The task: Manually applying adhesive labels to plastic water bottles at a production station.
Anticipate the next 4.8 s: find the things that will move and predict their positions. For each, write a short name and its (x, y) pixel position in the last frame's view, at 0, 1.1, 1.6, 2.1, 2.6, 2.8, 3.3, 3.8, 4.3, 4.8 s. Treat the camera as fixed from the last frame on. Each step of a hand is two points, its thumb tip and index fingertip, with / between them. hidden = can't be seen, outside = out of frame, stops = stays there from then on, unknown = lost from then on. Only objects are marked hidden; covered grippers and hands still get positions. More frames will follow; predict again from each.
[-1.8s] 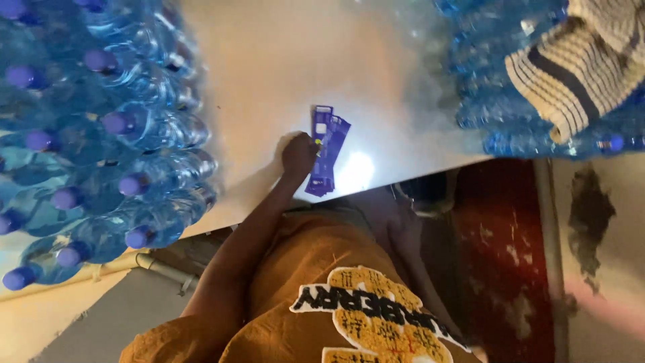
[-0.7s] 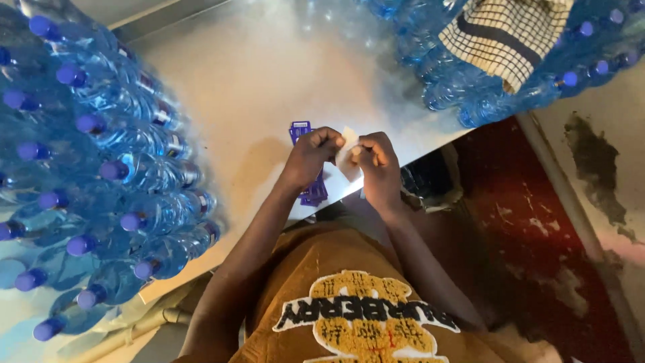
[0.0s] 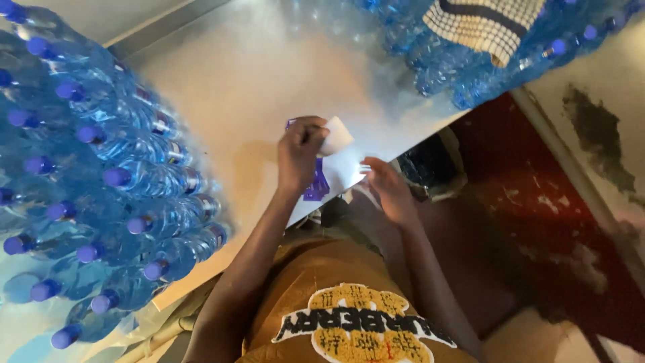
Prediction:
clear blue water bottle: hidden hidden (391, 98) (363, 116) (366, 114) (366, 114) (362, 113) (350, 109) (361, 99) (278, 112)
purple bottle label: (336, 136) (626, 90) (457, 121) (363, 126) (364, 136) (366, 136) (357, 140) (342, 140) (354, 133) (297, 163)
left hand: (322, 128)/(318, 120) (435, 115)/(419, 82) (408, 128)/(384, 111) (368, 151)/(354, 133) (351, 132)/(338, 138) (352, 131)/(339, 136) (344, 132)/(339, 138) (328, 132)/(331, 140) (337, 123)/(333, 128) (316, 166)/(282, 158)
right hand: (371, 173)/(370, 173) (597, 155)/(595, 152) (476, 163)/(473, 156) (383, 139)/(392, 130) (377, 155)/(385, 147) (381, 153)/(387, 148) (367, 149)/(371, 146) (349, 157)/(349, 138) (382, 89)/(344, 86) (282, 122)/(278, 123)

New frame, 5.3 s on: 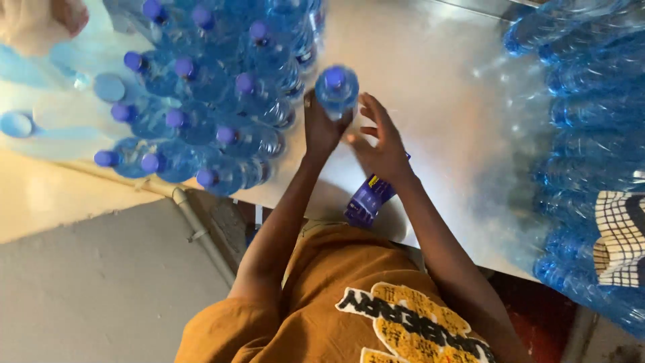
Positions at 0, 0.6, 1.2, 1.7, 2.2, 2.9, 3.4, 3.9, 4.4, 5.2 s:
clear blue water bottle: (336, 93) (341, 29) outside stops
clear blue water bottle: hidden hidden hidden hidden hidden hidden hidden (620, 168) (463, 176) (463, 178)
purple bottle label: hidden (380, 172) (387, 178) (455, 192) (490, 177) (503, 227) outside (550, 263) (446, 175) (424, 198)
white label backing strip: hidden hidden hidden hidden (460, 222) (443, 244) (434, 256) hidden hidden hidden
left hand: (352, 112)/(321, 89) outside (419, 136)/(423, 138) (477, 181)/(478, 185) (484, 171)/(485, 176) (515, 224)/(518, 223) (442, 245)/(438, 244) (592, 195)/(602, 154) (449, 206)/(442, 182) (422, 186)/(414, 172)
right hand: (349, 139)/(367, 100) (401, 166)/(421, 151) (424, 166)/(417, 157) (492, 196)/(486, 197) (484, 240)/(492, 238) (517, 235)/(512, 226) outside (545, 346)/(547, 327) (476, 197)/(485, 192) (461, 216)/(473, 209)

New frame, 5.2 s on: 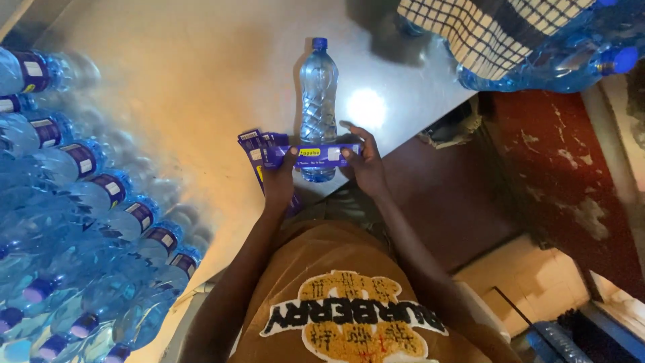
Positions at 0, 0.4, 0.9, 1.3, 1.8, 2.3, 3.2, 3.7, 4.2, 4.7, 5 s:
clear blue water bottle: (319, 109) (319, 109) (296, 114) (306, 121) (311, 126) (238, 120) (0, 102) (12, 104) stops
purple bottle label: (313, 154) (311, 155) (301, 153) (299, 159) (305, 170) (244, 165) (132, 123) (78, 103) stops
purple bottle label: hidden hidden hidden hidden hidden hidden (263, 173) (273, 171) (270, 179) (272, 146) (279, 139)
left hand: (297, 152)/(283, 144) (295, 150)/(285, 144) (290, 149)/(296, 143) (281, 150)/(278, 156) (280, 160)/(277, 155) (258, 176)/(204, 133) (48, 94)/(3, 133) (228, 128)/(221, 124) (233, 123)/(244, 114) (264, 132)/(268, 129) (275, 124)/(280, 126)
right hand: (344, 150)/(352, 126) (340, 148)/(347, 127) (318, 135)/(314, 119) (305, 103)/(297, 100) (346, 92)/(282, 101) (225, 144)/(222, 105) (269, 130)/(271, 134) (267, 134)/(267, 123) (269, 134)/(257, 141) (289, 133)/(287, 134) (281, 150)/(291, 136)

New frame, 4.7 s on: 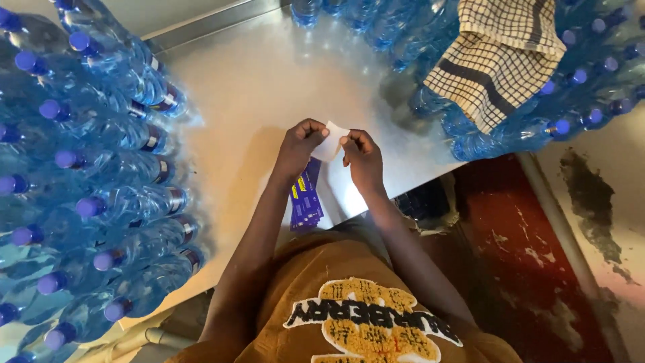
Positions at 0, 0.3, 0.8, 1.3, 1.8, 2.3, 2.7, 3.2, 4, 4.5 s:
clear blue water bottle: (304, 10) (304, 10) (304, 10) (304, 10) (304, 10) outside (337, 82) (349, 146) (350, 144) (335, 148)
purple bottle label: (330, 143) (340, 135) (316, 107) (378, 142) (631, 161) (385, 128) (372, 123) (348, 165) (349, 171) (336, 178)
left hand: (326, 132)/(328, 133) (335, 129)/(337, 133) (301, 97)/(304, 88) (369, 138)/(366, 134) (374, 198)/(377, 195) outside (355, 101)/(329, 99) (344, 173)/(327, 162) (336, 165)/(325, 165) (319, 176)/(319, 177)
right hand: (344, 138)/(340, 140) (341, 142)/(350, 134) (372, 216)/(370, 206) (379, 146)/(376, 140) outside/(637, 221) (421, 183)/(416, 174) (397, 153)/(409, 132) (366, 174)/(372, 160) (370, 177)/(377, 163) (354, 164)/(349, 159)

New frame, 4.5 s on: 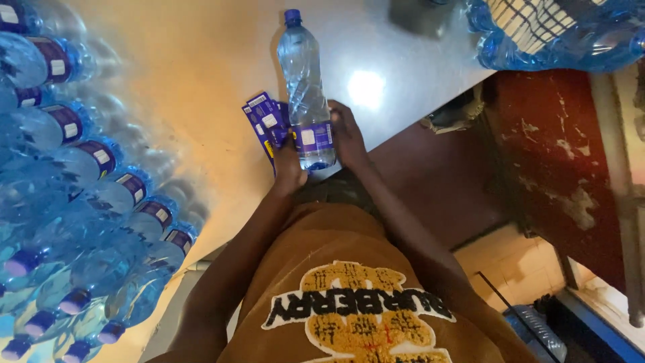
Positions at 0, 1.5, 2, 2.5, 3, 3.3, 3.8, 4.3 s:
clear blue water bottle: (305, 91) (148, 142) (30, 99) (26, 104) stops
purple bottle label: (312, 137) hidden hidden hidden (94, 96) stops
purple bottle label: hidden hidden (280, 141) (278, 151) (320, 107) (342, 120) (313, 81) (370, 127)
left hand: (294, 128)/(296, 124) (193, 133)/(164, 117) (93, 94)/(44, 128) (227, 113)/(231, 104) (313, 98)/(320, 97) (323, 101)/(330, 104) (284, 73)/(285, 66) (363, 117)/(362, 113)
right hand: (333, 115)/(328, 101) (171, 168)/(149, 97) (264, 116)/(258, 86) (275, 114)/(261, 116) (342, 99)/(338, 97) (331, 131)/(351, 104) (366, 181)/(369, 163) (376, 134)/(372, 125)

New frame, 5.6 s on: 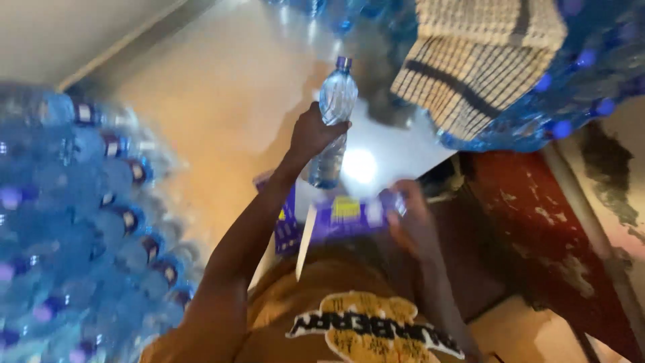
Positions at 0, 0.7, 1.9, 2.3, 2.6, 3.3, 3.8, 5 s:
clear blue water bottle: (333, 121) (327, 171) (312, 169) (309, 176) (311, 176) (259, 186) (117, 222) (107, 220)
purple bottle label: (353, 215) (319, 206) (310, 206) (299, 205) (302, 209) hidden hidden hidden
left hand: (356, 122)/(325, 107) (308, 196)/(300, 199) (298, 194)/(302, 195) (290, 194)/(287, 196) (290, 197)/(291, 198) (276, 227)/(235, 192) (157, 207)/(118, 224) (268, 181)/(273, 173)
right hand: (384, 215)/(389, 186) (342, 207)/(351, 193) (329, 184)/(324, 175) (321, 163)/(321, 160) (336, 145)/(301, 153) (266, 196)/(268, 157) (258, 182)/(253, 160) (282, 182)/(278, 184)

